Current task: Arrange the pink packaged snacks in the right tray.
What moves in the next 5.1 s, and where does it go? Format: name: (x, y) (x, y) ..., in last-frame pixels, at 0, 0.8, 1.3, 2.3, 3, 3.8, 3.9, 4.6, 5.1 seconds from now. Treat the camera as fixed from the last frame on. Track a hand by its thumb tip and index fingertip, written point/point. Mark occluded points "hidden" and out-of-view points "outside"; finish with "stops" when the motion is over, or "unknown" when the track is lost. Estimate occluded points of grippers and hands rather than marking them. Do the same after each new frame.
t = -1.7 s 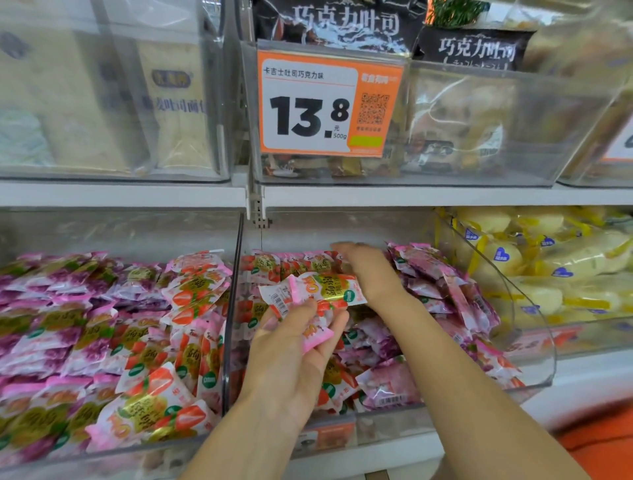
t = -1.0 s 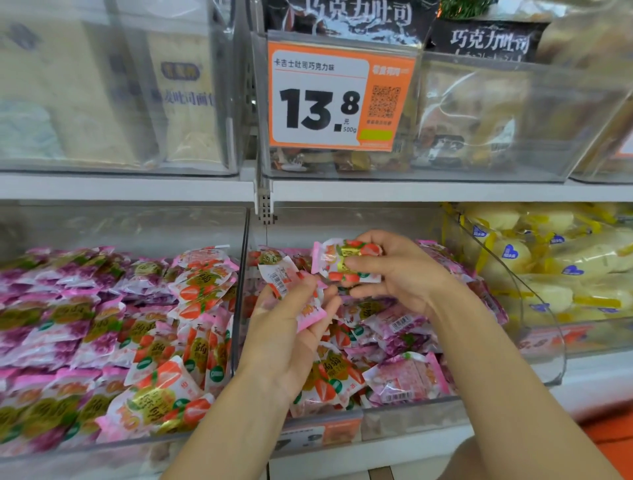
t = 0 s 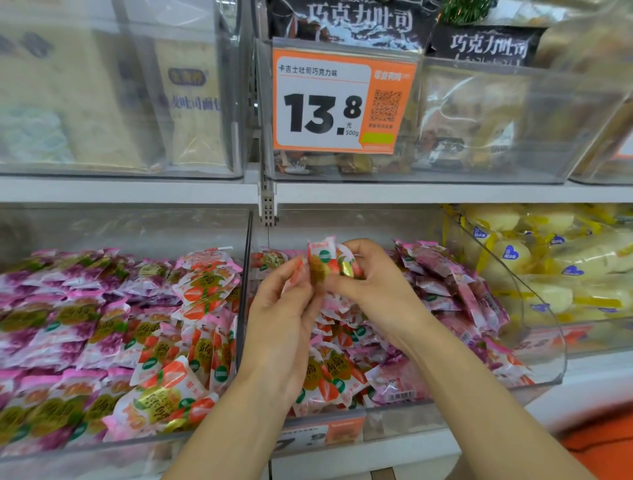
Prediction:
pink strawberry jelly packet: (331, 262) (340, 276) (321, 235) hidden hidden (338, 265) (338, 265) (338, 265) hidden
pink strawberry jelly packet: (297, 274) (288, 287) (289, 288) (316, 282) (284, 258) (312, 267) (312, 267) (312, 267) hidden
pink grape jelly packet: hidden hidden hidden hidden hidden hidden hidden (374, 307) (348, 269)
pink grape jelly packet: hidden hidden hidden hidden hidden hidden hidden (394, 308) (384, 299)
left hand: (311, 278)/(308, 254) (320, 283)/(307, 270) (315, 295)/(299, 274) (328, 313)/(316, 250) (316, 309)/(292, 268) (352, 319)/(347, 318) (351, 318)/(349, 307) (354, 324)/(352, 308) (357, 269)/(365, 277)
right hand: (320, 279)/(328, 254) (334, 278)/(342, 257) (305, 256)/(321, 230) (311, 287)/(322, 293) (290, 251)/(306, 254) (357, 311)/(363, 298) (361, 310)/(364, 301) (381, 320)/(375, 290) (363, 283)/(368, 262)

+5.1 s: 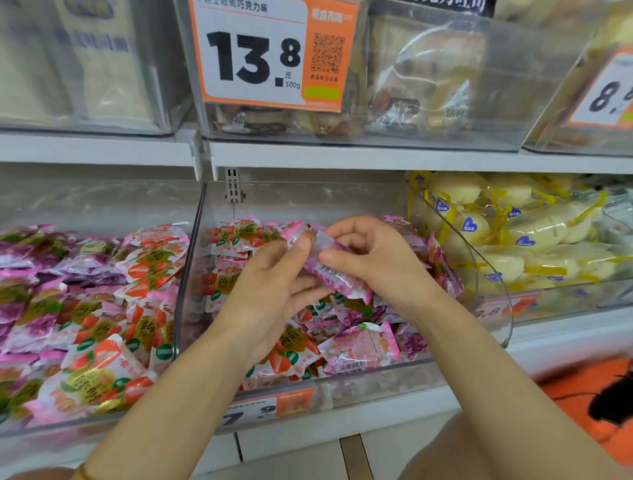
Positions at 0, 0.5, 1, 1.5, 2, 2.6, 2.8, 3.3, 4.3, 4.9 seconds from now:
pink grape jelly packet: (302, 240) (300, 262) (304, 265) (274, 250) (272, 253) (292, 261) (281, 259) (261, 251) (164, 249) outside
pink grape jelly packet: (338, 271) (341, 268) (333, 229) (302, 263) (296, 263) (313, 268) (300, 263) (282, 254) (201, 270) outside
pink grape jelly packet: (359, 348) (359, 348) (359, 348) (354, 351) (348, 290) (344, 272) (324, 267) (306, 258) (256, 251) outside
left hand: (310, 240)/(320, 249) (299, 253)/(307, 251) (297, 243)/(301, 243) (293, 249)/(282, 244) (302, 260)/(282, 237) (334, 278)/(329, 253) (327, 276)/(300, 245) (308, 263)/(271, 234) (232, 265)/(257, 238) outside
right hand: (317, 255)/(323, 234) (340, 247)/(345, 230) (348, 238)/(348, 218) (351, 348)/(356, 325) (365, 285)/(364, 279) (362, 260)/(357, 262) (360, 255)/(346, 258) (343, 324)/(325, 292) (288, 273)/(259, 223) outside

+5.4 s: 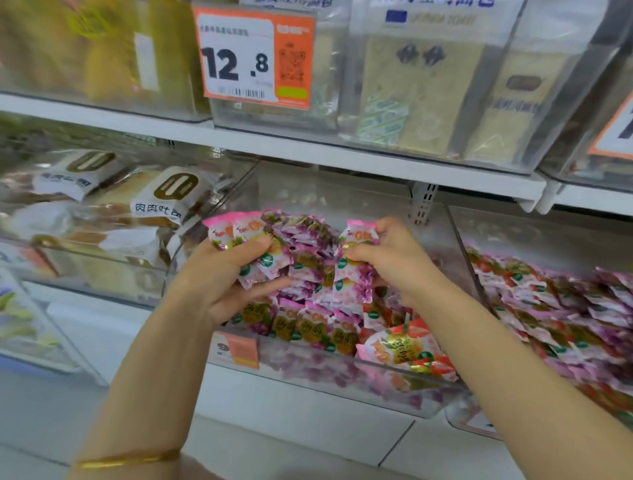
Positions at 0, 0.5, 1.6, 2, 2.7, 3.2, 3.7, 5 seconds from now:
pink grape jelly packet: (226, 236) (213, 233) (253, 260) (227, 280) (214, 300) stops
pink grape jelly packet: (257, 247) (249, 245) (279, 267) (254, 278) (249, 307) stops
pink grape jelly packet: (354, 263) (297, 293) (289, 323) (289, 323) hidden hidden hidden hidden
left hand: (270, 240)/(270, 234) (263, 235)/(264, 230) (291, 274)/(260, 242) (174, 215)/(157, 200) (202, 226)/(194, 210) (237, 234)/(237, 221) (272, 259)/(275, 246) (329, 272)/(335, 250)
right hand: (336, 250)/(363, 228) (283, 288)/(307, 272) (252, 251)/(259, 237) (231, 259)/(246, 262) (247, 277)/(259, 276) (263, 315)/(274, 304) (277, 328)/(287, 305) (365, 304)/(381, 297)

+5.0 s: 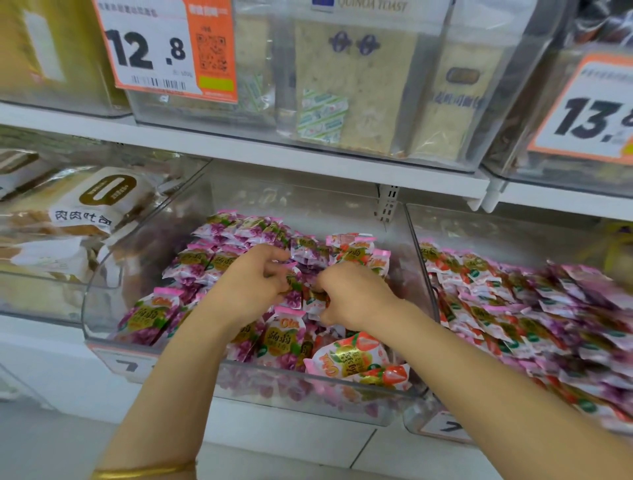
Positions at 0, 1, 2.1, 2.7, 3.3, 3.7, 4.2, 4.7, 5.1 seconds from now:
pink strawberry jelly packet: hidden (251, 268) (268, 285) (278, 273) (296, 270) (322, 257) (467, 254) (559, 319) (549, 335)
pink grape jelly packet: hidden (324, 299) (318, 293) (310, 293) hidden hidden hidden hidden hidden
pink strawberry jelly packet: hidden hidden hidden (345, 290) (332, 292) (349, 279) (480, 284) (568, 314) (554, 326)
left hand: (282, 278)/(289, 254) (258, 236)/(269, 239) (281, 261)/(285, 267) (285, 243)/(295, 251) (300, 239)/(307, 246) (336, 270)/(348, 253) (453, 274)/(436, 245) (514, 273)/(534, 245) (502, 269)/(512, 247)
right hand: (323, 309)/(337, 302) (331, 251)/(315, 249) (333, 273)/(326, 270) (352, 257)/(336, 242) (332, 274)/(329, 271) (329, 256)/(347, 213) (447, 249)/(434, 242) (526, 295)/(536, 288) (515, 301)/(525, 294)

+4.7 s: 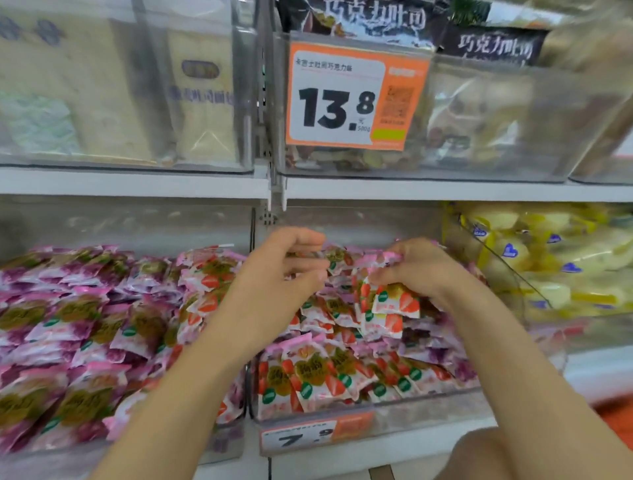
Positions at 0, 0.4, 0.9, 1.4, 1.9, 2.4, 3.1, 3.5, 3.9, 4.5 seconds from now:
pink strawberry jelly packet: (374, 302) (374, 318) (358, 305) hidden hidden hidden hidden hidden hidden hidden
pink strawberry jelly packet: (396, 292) (390, 305) (374, 285) (367, 337) (385, 355) (375, 379) (372, 372) stops
bunch of pink strawberry jelly packets: (133, 411) (133, 411) (133, 411) (133, 411) (133, 411) (133, 411) (133, 411) (133, 411) (164, 397) (169, 304)
left hand: (325, 267)/(330, 237) (321, 264)/(325, 240) (324, 265)/(325, 242) (322, 267)/(326, 243) (322, 267)/(327, 244) (322, 266)/(327, 244) (276, 254)/(287, 232) (129, 312)/(142, 298) (107, 309)/(121, 298) (180, 345)/(178, 342)
right hand: (366, 280)/(379, 270) (364, 287)/(373, 277) (345, 271)/(358, 254) (354, 318)/(340, 305) (367, 329)/(353, 303) (345, 361)/(333, 360) (311, 343)/(299, 328) (160, 384)/(149, 335) (173, 390)/(165, 353) (194, 296)/(207, 279)

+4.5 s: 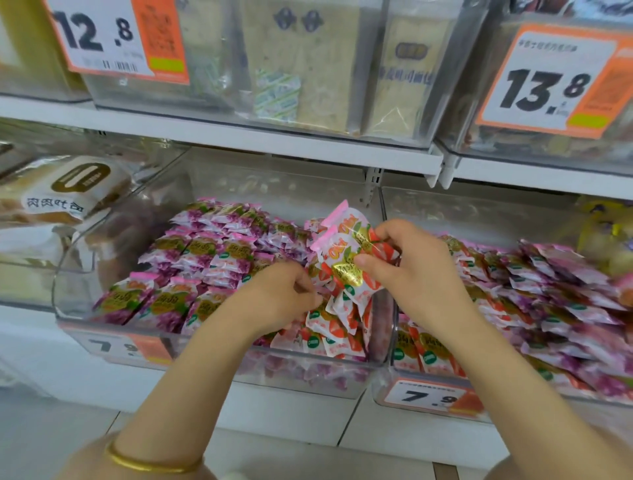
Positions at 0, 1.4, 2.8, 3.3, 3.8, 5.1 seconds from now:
bunch of pink strawberry jelly packets: (351, 252) (514, 247) (456, 238) (492, 252) stops
left hand: (322, 294)/(315, 291) (478, 240)/(459, 213) (446, 234)/(454, 217) (447, 235)/(455, 216) (457, 232)/(464, 210) (504, 258)/(514, 236)
right hand: (350, 252)/(364, 240) (509, 243)/(520, 241) (453, 229)/(475, 228) (490, 237)/(494, 223) (559, 234)/(537, 220) (527, 264)/(548, 263)

